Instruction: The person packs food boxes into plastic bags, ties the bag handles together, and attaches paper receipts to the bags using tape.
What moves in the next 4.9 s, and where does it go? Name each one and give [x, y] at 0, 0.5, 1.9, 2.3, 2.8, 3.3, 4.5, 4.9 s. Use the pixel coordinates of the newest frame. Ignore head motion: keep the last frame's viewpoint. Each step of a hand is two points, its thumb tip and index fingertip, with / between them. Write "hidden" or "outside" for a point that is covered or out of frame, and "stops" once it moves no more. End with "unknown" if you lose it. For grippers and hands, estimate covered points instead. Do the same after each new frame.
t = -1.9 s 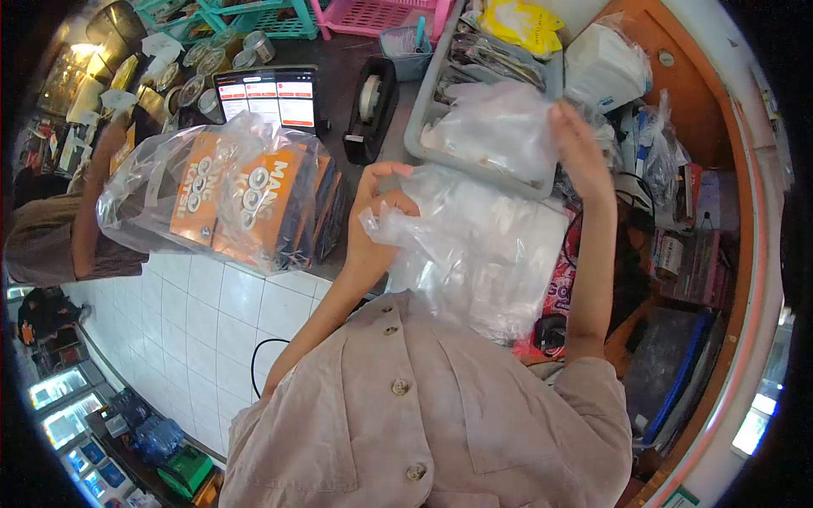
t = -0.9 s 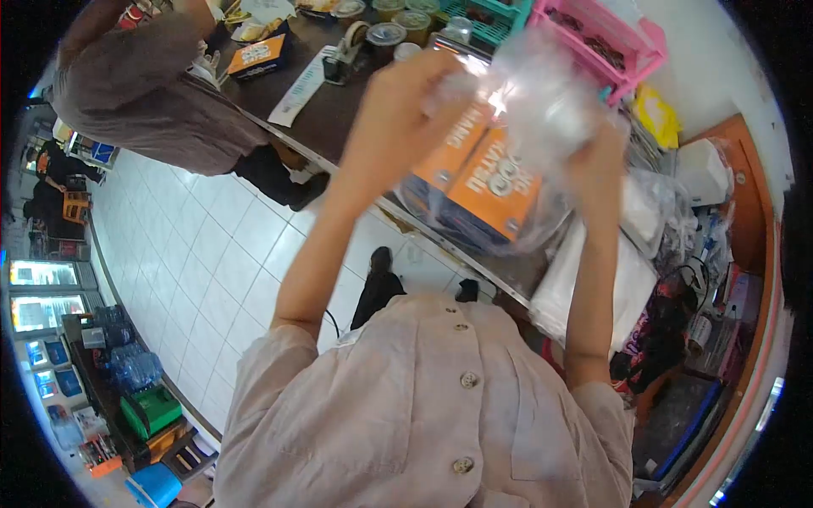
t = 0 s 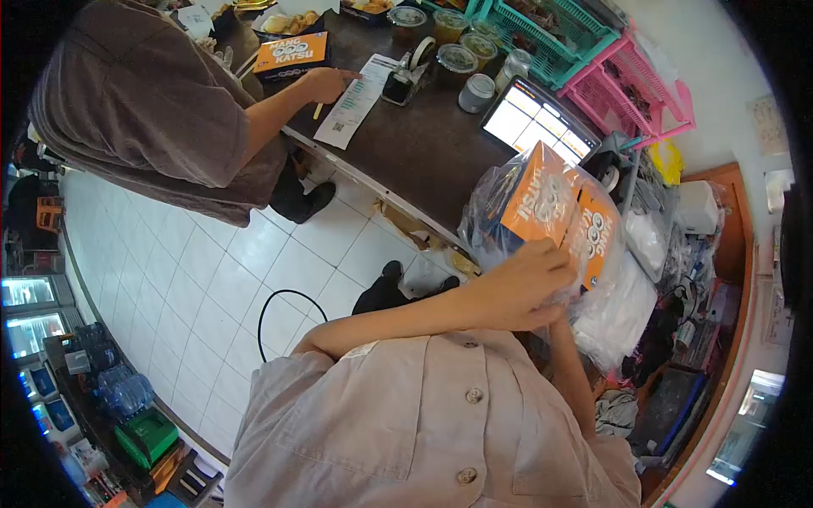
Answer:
clear plastic bag of stacked orange boxes: [549, 218] [555, 226] [534, 207] [527, 212] [523, 208] [525, 215] [514, 218] [516, 217]
left hand: [559, 310]/[567, 285] [584, 278]/[589, 252] [588, 233]/[574, 192] [583, 209]/[585, 188] [566, 232]/[562, 203] [582, 235]/[599, 202] [569, 217]/[583, 212] [563, 218]/[577, 213]
right hand: [511, 281]/[509, 259] [560, 281]/[557, 268] [583, 194]/[578, 212] [629, 214]/[644, 183] [580, 240]/[575, 215] [580, 226]/[569, 221] [631, 132]/[633, 132] [652, 133]/[652, 135]

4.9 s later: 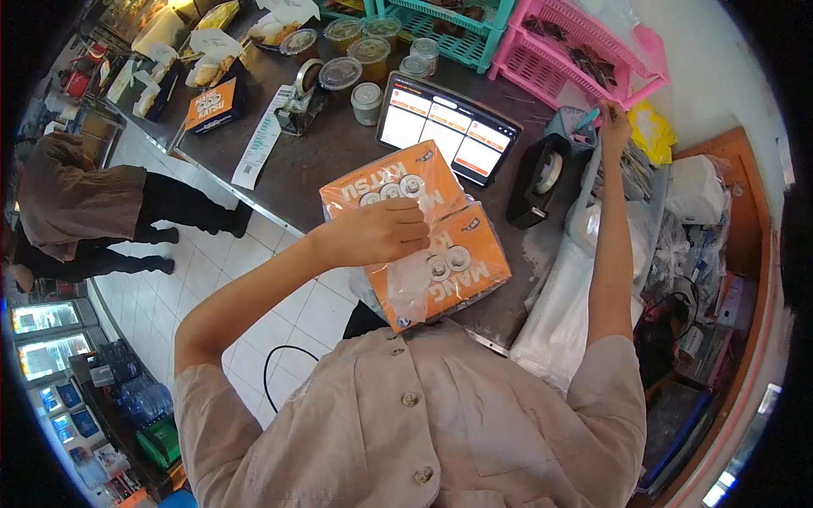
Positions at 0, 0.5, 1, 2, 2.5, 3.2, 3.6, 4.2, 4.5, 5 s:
left hand: [398, 249]/[422, 240] [408, 249]/[421, 238] [406, 250]/[419, 238] [404, 226]/[410, 214] [402, 252]/[411, 244] [414, 256]/[407, 248] [414, 257]/[406, 248] [415, 261]/[406, 251] [418, 255]/[411, 246] [419, 258]/[422, 243]
right hand: [604, 100]/[605, 103] [428, 231]/[437, 229] [490, 247]/[489, 238] [423, 255]/[422, 240] [425, 249]/[426, 239] [436, 247]/[435, 239] [437, 246]/[436, 236] [439, 248]/[435, 237] [436, 248]/[437, 240] [450, 266]/[449, 265]

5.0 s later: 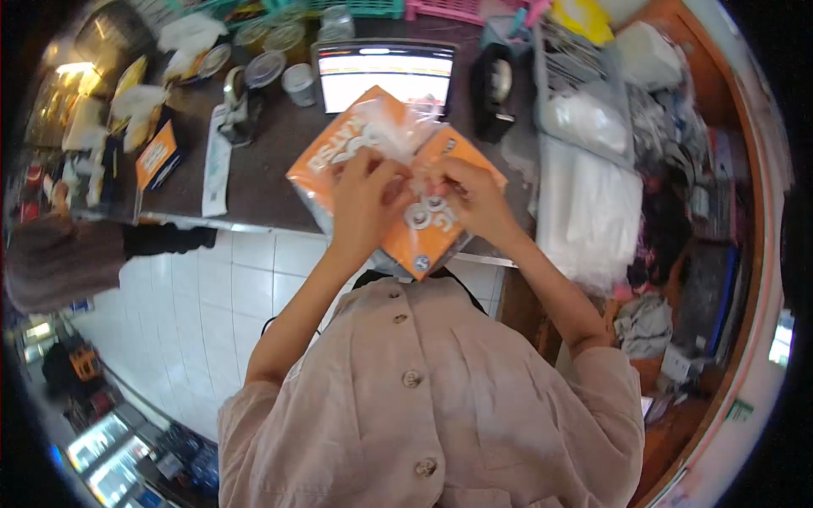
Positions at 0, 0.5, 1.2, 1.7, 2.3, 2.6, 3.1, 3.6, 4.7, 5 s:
clear plastic bag of stacked orange boxes: [398, 182] [434, 160] stops
clear plastic bag: hidden hidden hidden hidden [584, 217] [596, 224] [596, 303] [468, 403] [236, 417] [201, 387]
left hand: [407, 194]/[404, 177] [384, 218]/[387, 209] [423, 234]/[440, 247] [493, 283]/[483, 282] [568, 315]/[562, 311] [556, 326]/[550, 323] [493, 342]/[510, 310] [417, 417]/[422, 389] [236, 433]/[234, 421] [205, 411]/[208, 404]
right hand: [441, 189]/[439, 187] [607, 232]/[609, 231] [580, 271]/[589, 258] [619, 252]/[620, 261] [591, 269]/[591, 262] [651, 237]/[648, 231] [704, 251]/[696, 239] [517, 379]/[499, 358] [167, 396]/[176, 366] [169, 308]/[159, 290]

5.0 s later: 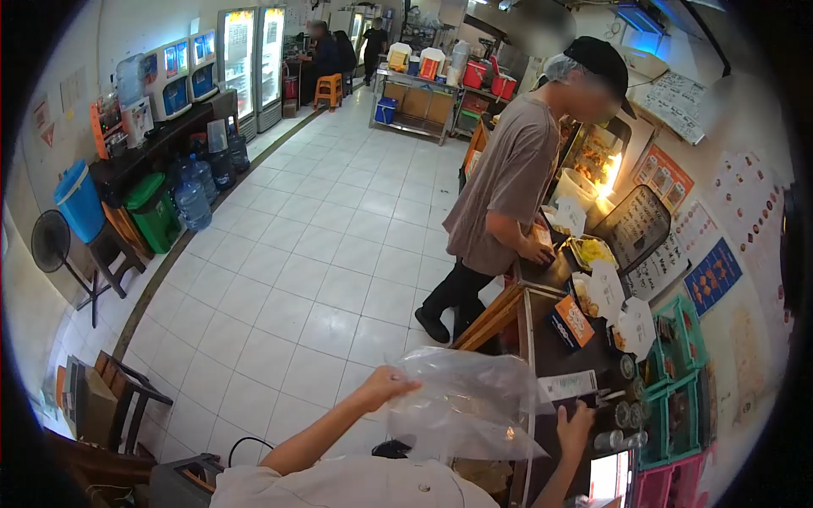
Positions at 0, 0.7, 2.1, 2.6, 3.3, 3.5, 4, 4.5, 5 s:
clear plastic bag: [464, 404] [462, 292] [576, 289] [595, 412] [574, 441] [570, 457] [564, 449] [574, 451] [574, 455]
orange and navy food box: [572, 323] [572, 323] [579, 335] [649, 424] [581, 469] [583, 464] [578, 454] [578, 476] [574, 472]
left hand: [422, 390]/[417, 386] [425, 254]/[422, 251] [537, 238]/[540, 248] [598, 368]/[594, 380] [579, 404]/[581, 405] [573, 421]/[576, 420] [560, 412]/[568, 401] [564, 422]/[566, 411] [552, 310]/[545, 308]
right hand: [558, 407]/[572, 401] [492, 341]/[498, 336] [568, 330]/[581, 316] [642, 424]/[674, 426] [576, 457]/[596, 477] [582, 456]/[598, 478] [585, 448]/[586, 461] [572, 466]/[588, 484] [597, 321]/[587, 331]

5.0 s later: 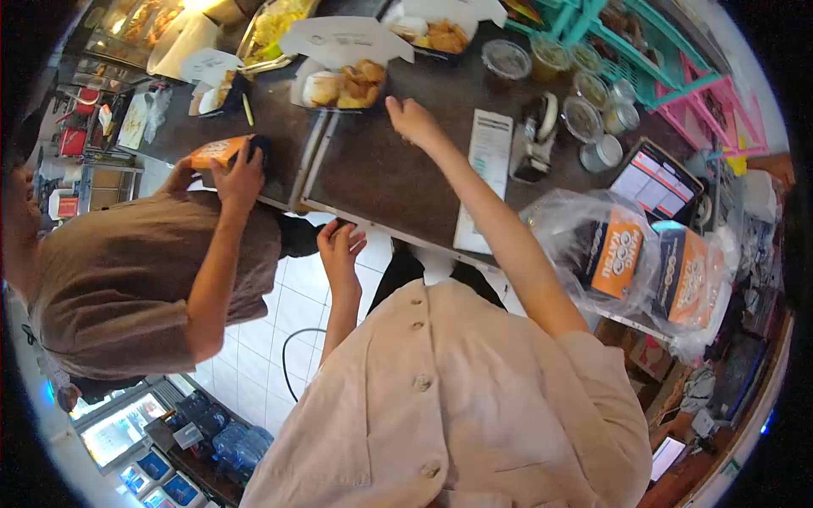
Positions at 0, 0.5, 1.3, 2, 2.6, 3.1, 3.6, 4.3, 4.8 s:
orange and navy food box: [343, 86] [391, 136] [408, 159] [406, 177] [407, 168] [416, 154] [428, 140] [425, 138] [419, 136]
left hand: [343, 228]/[336, 221] [310, 134]/[294, 120] [364, 159]/[358, 143] [382, 216]/[362, 155] [384, 202]/[390, 166] [410, 189]/[419, 164] [422, 175]/[431, 152] [417, 174]/[437, 153] [410, 200]/[416, 192]
right hand: [392, 99]/[402, 113] [437, 148]/[450, 143] [448, 170]/[461, 152] [432, 208]/[442, 159] [435, 194]/[433, 164] [541, 151]/[548, 160] [536, 183]/[530, 187] [437, 171]/[448, 187] [430, 161]/[397, 115]

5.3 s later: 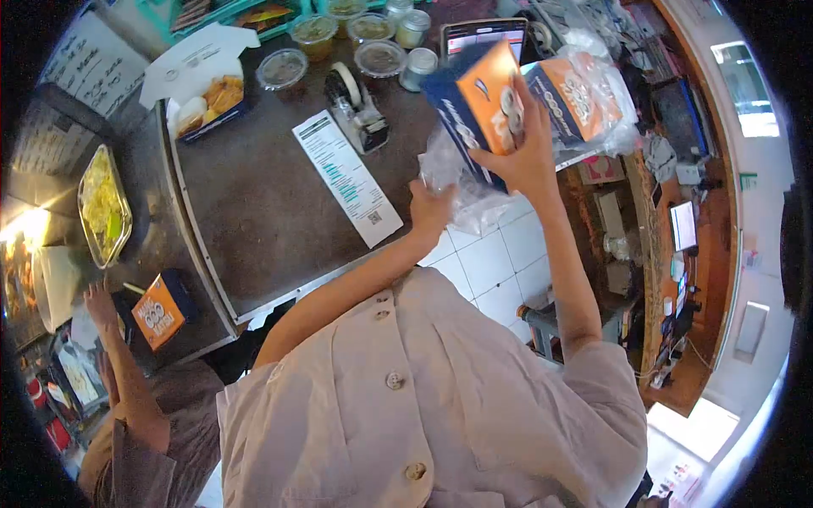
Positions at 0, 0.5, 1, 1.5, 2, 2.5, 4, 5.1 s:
clear plastic bag: [460, 184] [470, 146] [466, 140] [466, 140] [466, 140] [466, 140] [466, 140] [466, 133]
orange and navy food box: [480, 112] [448, 130] [450, 140] stops
orange and navy food box: [163, 310] [163, 310] [150, 316] [210, 276] [239, 240] [238, 236] [503, 149] [509, 122]
left hand: [441, 184]/[420, 183] [454, 197]/[435, 160] [184, 323]/[162, 297] [252, 270]/[226, 256] [272, 257]/[247, 238] [275, 247]/[249, 227] [63, 281]/[56, 305] [446, 195]/[431, 170]
right hand: [480, 151]/[514, 82] [446, 150]/[475, 119] [455, 113]/[450, 107] [360, 109]/[374, 117] [386, 143]/[387, 154] [270, 235]/[290, 241] [441, 184]/[459, 94] [487, 140]/[519, 101]

